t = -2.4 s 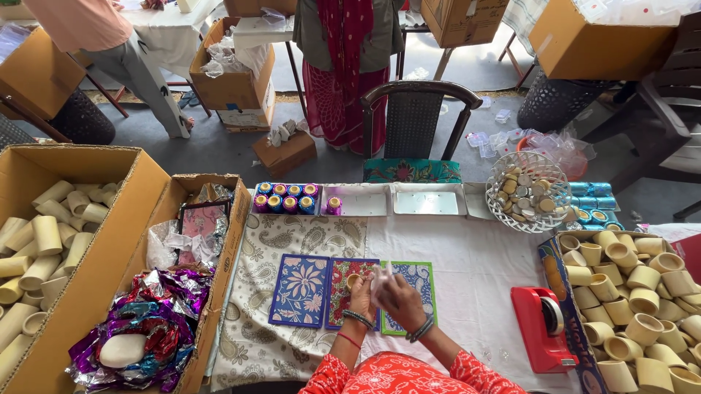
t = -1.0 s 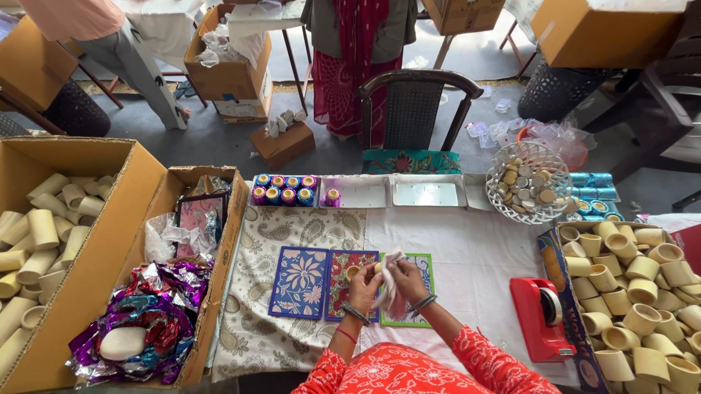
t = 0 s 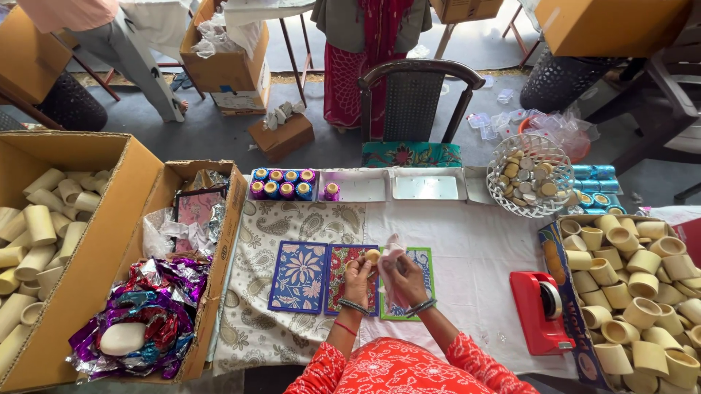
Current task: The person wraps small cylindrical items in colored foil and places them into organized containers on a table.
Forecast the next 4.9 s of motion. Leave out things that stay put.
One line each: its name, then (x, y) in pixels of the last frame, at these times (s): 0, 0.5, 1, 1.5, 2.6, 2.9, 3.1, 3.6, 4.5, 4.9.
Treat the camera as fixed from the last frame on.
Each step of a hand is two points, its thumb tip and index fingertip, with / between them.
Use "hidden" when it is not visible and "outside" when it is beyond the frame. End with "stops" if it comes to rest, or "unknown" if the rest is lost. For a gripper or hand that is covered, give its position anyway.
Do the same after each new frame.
pale pink cloth: (392, 266) (386, 278) (390, 271) (390, 272) (453, 294) (465, 270) (460, 271) (448, 275) (440, 276) (440, 276)
small round wooden cap: (372, 255) (377, 260) (371, 265) hidden (399, 266) stops
left hand: (368, 260)/(369, 256) (372, 262)/(372, 264) (366, 264)/(368, 267) (373, 271)/(369, 271) (383, 287)/(385, 289) (343, 304)/(344, 301) (282, 288)/(284, 285) (132, 283)/(138, 279) (104, 306)/(107, 303) (144, 318)/(142, 313)
right hand: (390, 261)/(388, 258) (383, 265)/(388, 267) (382, 271)/(384, 266) (383, 269)/(384, 265) (447, 294)/(449, 290) (453, 281)/(468, 267) (452, 277)/(467, 264) (442, 282)/(456, 273) (346, 241)/(348, 229) (157, 310)/(135, 301)

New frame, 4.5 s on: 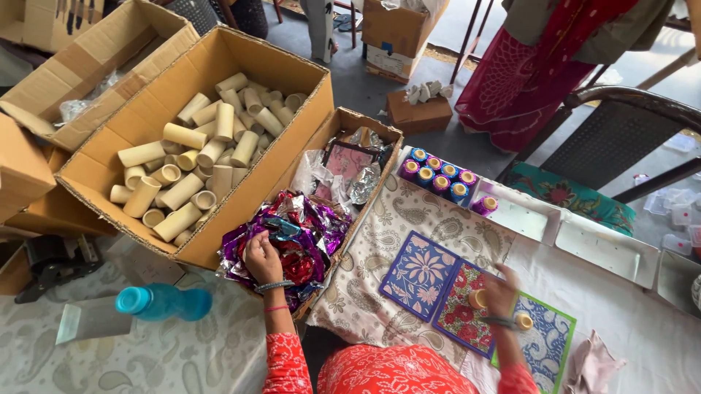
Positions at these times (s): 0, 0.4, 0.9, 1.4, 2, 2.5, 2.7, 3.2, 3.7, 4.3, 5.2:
red foil sheet: (296, 266) (296, 266) (296, 266) (296, 266) (338, 220) (409, 256) (439, 267) (475, 290) (501, 309) (492, 315) (490, 313)
left hand: (264, 235)/(265, 232) (291, 261)/(289, 256) (302, 251)/(301, 231) (270, 258)/(274, 247) (293, 256)/(294, 246) (397, 256)/(400, 253) (425, 267)/(428, 266) (446, 269)/(453, 270) (453, 275)/(460, 281) (477, 294)/(478, 293) (477, 289)/(477, 287)
right hand: (488, 273)/(495, 263) (305, 261)/(290, 243) (318, 259)/(312, 246) (317, 271)/(313, 256) (364, 216)/(358, 213) (433, 255)/(428, 254) (461, 267)/(457, 259) (517, 306)/(510, 304) (533, 320)/(531, 314) (525, 326)/(522, 322) (531, 319)/(530, 312)

